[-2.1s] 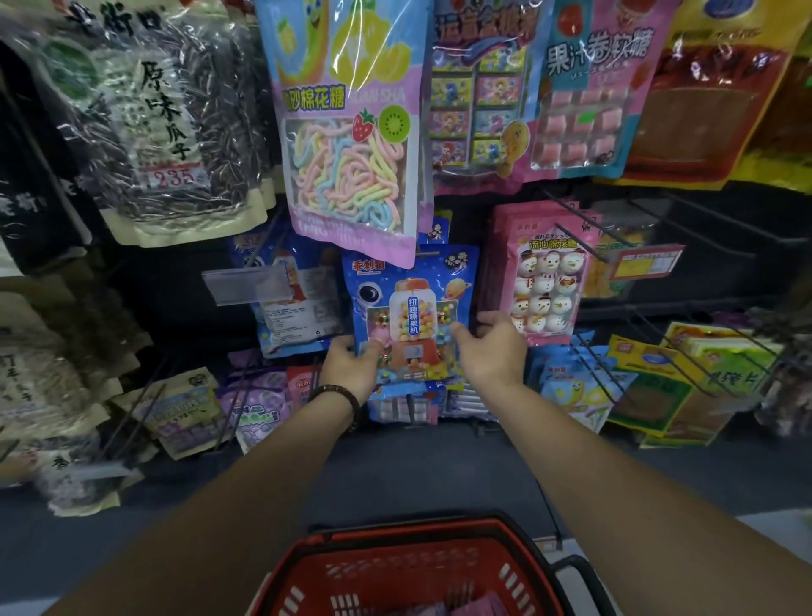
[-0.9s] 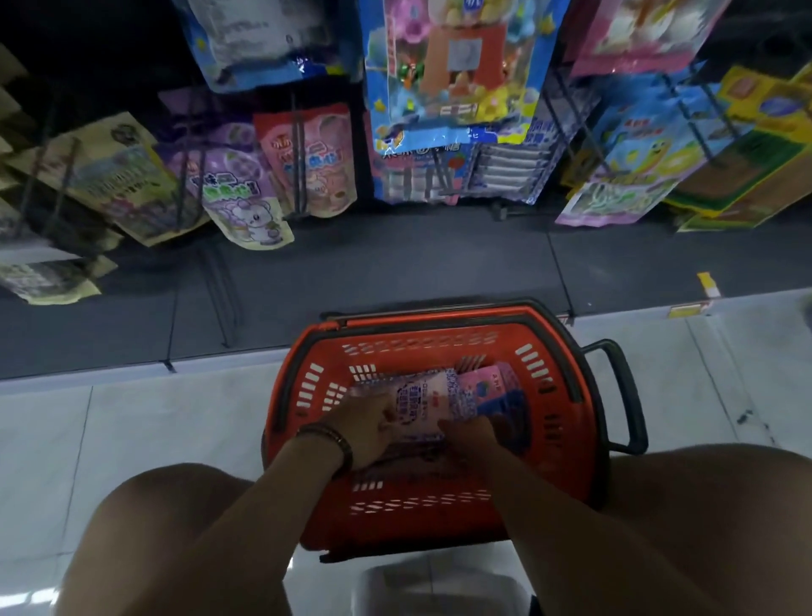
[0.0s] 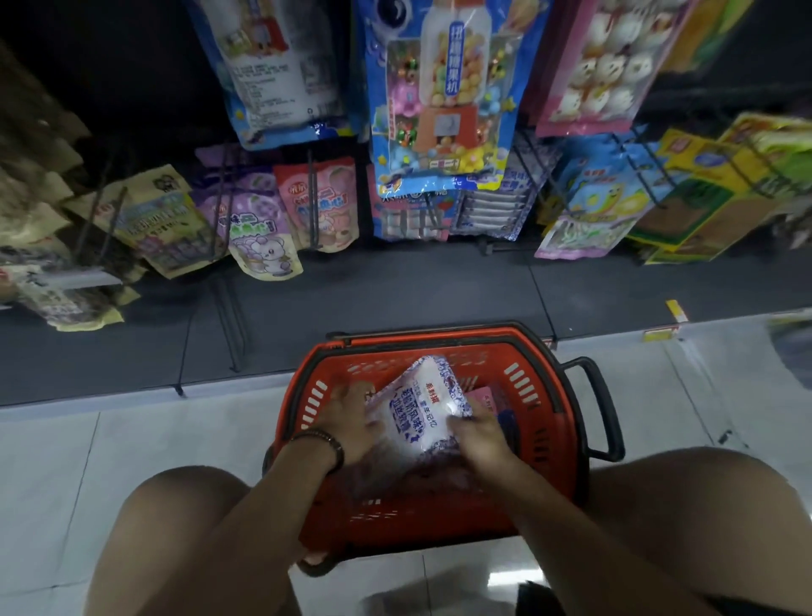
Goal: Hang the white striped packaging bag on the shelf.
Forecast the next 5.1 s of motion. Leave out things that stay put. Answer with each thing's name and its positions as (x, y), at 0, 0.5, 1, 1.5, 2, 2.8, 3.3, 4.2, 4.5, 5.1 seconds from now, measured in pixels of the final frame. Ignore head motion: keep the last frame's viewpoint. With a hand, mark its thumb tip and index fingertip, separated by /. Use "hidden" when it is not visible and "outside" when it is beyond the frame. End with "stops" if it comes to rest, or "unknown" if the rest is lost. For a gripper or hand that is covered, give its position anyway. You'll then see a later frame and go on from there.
white striped candy bag: (406, 425) (425, 441) (436, 426) (413, 437) (504, 335) (531, 263) (530, 266) (527, 260) (531, 266) (514, 225)
left hand: (380, 423)/(372, 386) (390, 446)/(389, 406) (403, 474)/(353, 429) (394, 461)/(400, 438) (468, 344)/(445, 368) (511, 243)/(510, 259) (514, 234)/(515, 250) (516, 221)/(504, 236) (519, 222)/(524, 242) (506, 177)/(469, 222)
right hand: (449, 424)/(442, 406) (493, 390)/(482, 369) (467, 453)/(458, 433) (481, 428)/(503, 386) (551, 330)/(572, 351) (574, 241)/(575, 255) (580, 229)/(590, 228) (582, 216)/(586, 217) (581, 216)/(577, 227) (555, 228)/(568, 209)

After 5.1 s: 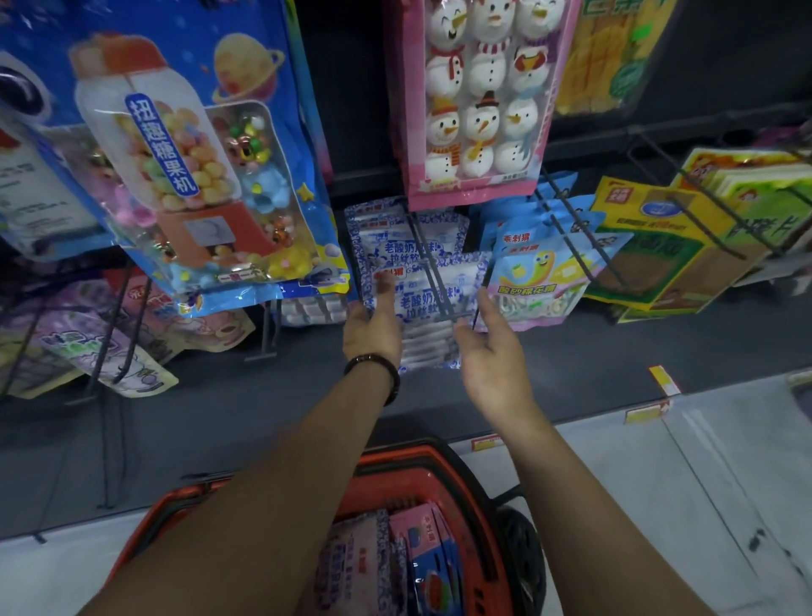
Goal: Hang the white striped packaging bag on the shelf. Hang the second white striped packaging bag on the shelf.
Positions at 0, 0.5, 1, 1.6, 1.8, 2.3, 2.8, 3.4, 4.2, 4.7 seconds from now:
white striped candy bag: (425, 309) (421, 300) (423, 287) stops
white striped candy bag: (351, 565) (351, 565) (351, 565) (345, 564) (341, 568) (347, 530) (299, 574) (278, 544) (314, 526) (405, 401)
left hand: (381, 265)/(366, 310) (368, 285)/(363, 307) (298, 552)/(297, 556) outside/(270, 611) outside/(262, 608) outside/(227, 551) outside outside outside (310, 476)/(303, 462)
right hand: (458, 321)/(480, 290) (428, 370)/(432, 364) (356, 504)/(360, 502) (352, 602)/(373, 603) (345, 609)/(357, 600) (350, 610)/(337, 588) outside outside outside (436, 461)/(451, 451)

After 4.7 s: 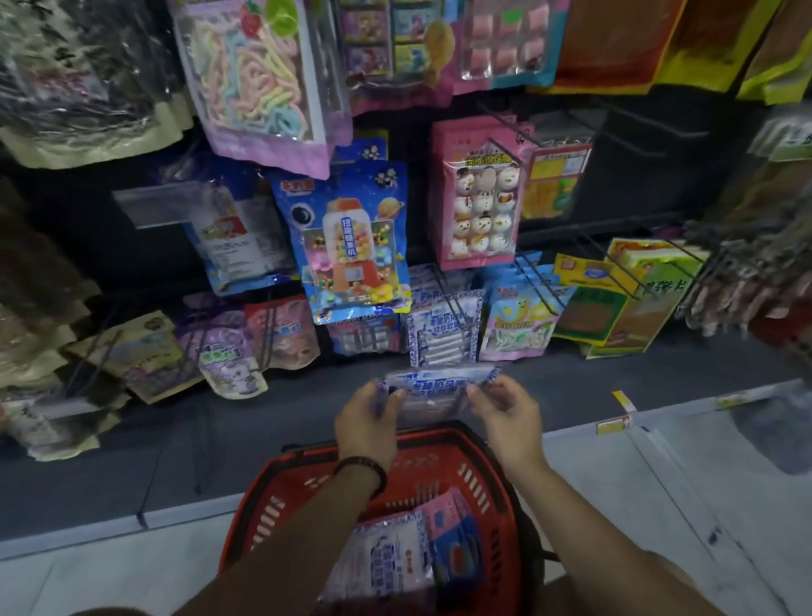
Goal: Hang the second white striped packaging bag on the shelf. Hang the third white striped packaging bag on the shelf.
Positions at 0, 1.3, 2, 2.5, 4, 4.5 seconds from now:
white striped candy bag: (436, 390) (449, 348) (446, 335) stops
white striped candy bag: (378, 563) (378, 563) (378, 563) (371, 554) (344, 522) (346, 479)
left hand: (403, 391)/(394, 392) (426, 315)/(409, 339) (417, 344)/(416, 357) (343, 511)/(342, 512) (318, 511)/(319, 492) (386, 582)/(350, 496)
right hand: (466, 385)/(472, 389) (467, 340)/(478, 323) (441, 385)/(441, 381) (408, 516)/(416, 525) (378, 492)/(383, 468) (359, 504)/(355, 496)

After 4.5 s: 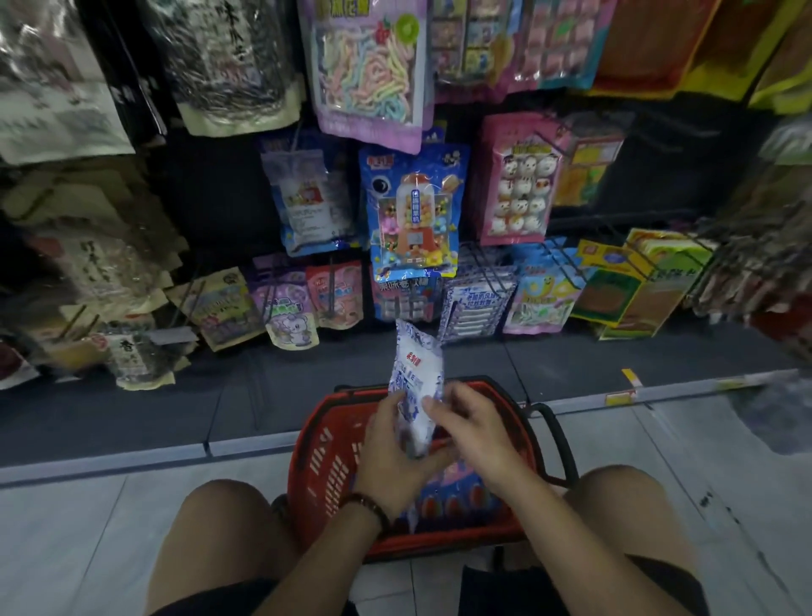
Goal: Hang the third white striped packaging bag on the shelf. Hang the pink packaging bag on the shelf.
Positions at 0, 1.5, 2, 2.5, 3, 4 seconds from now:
white striped candy bag: (416, 387) (488, 329) (489, 329) (478, 311) stops
pink and blue candy bag: (444, 493) (444, 493) (444, 493) (444, 493) (444, 493) (397, 478)
left hand: (452, 452)/(421, 398) (475, 313)/(475, 327) (475, 302)/(466, 319) (466, 285)/(442, 299) (459, 325)/(450, 328) (392, 442)/(391, 439)
right hand: (428, 403)/(424, 399) (519, 306)/(520, 323) (521, 297)/(523, 305) (497, 305)/(504, 299) (468, 358)/(467, 362) (421, 491)/(428, 499)

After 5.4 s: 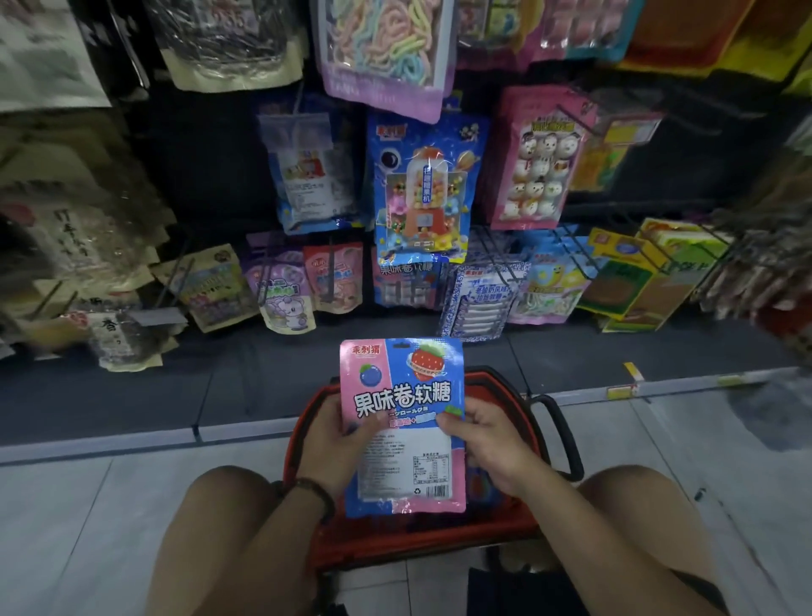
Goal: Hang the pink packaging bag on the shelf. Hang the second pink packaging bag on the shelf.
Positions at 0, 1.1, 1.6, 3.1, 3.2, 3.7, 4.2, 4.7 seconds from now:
pink and blue candy bag: (402, 425) (426, 353) (420, 332) (412, 298) (409, 300) (412, 293) stops
pink and blue candy bag: (431, 485) (431, 485) (431, 485) (431, 485) (431, 485) (431, 485) (419, 490) (403, 495)
left hand: (388, 418)/(369, 402) (397, 345)/(380, 365) (403, 309)/(410, 310) (390, 271)/(386, 284) (391, 271)/(386, 286) (401, 353)/(399, 356) (394, 445)/(390, 445) (393, 424)/(383, 432)
right hand: (438, 418)/(430, 413) (464, 337)/(461, 340) (452, 313)/(445, 315) (438, 298)/(442, 293) (438, 306)/(438, 302) (441, 379)/(444, 387) (445, 482)/(452, 485) (423, 489)/(425, 491)

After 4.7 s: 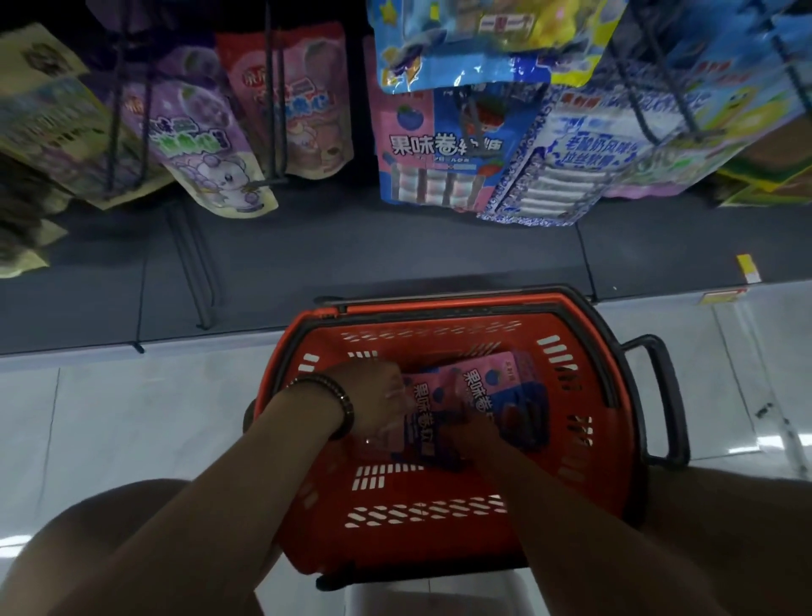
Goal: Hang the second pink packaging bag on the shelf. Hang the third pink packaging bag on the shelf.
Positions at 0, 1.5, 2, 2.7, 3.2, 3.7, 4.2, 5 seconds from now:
pink and blue candy bag: (416, 414) (464, 433) (426, 437) (475, 311) (459, 236) (462, 210) (455, 177) (453, 162)
left hand: (411, 396)/(395, 395) (420, 567)/(338, 530) (390, 532)/(399, 505) (427, 338)/(415, 355) (416, 200)/(436, 201) (414, 160)/(428, 168) (409, 129)/(405, 146) (436, 376)/(436, 376)
right hand: (446, 431)/(446, 427) (525, 524)/(521, 497) (526, 465)/(570, 406) (571, 319)/(575, 332) (532, 191)/(510, 220) (530, 145)/(510, 182) (509, 151)/(505, 153) (488, 341)/(495, 355)

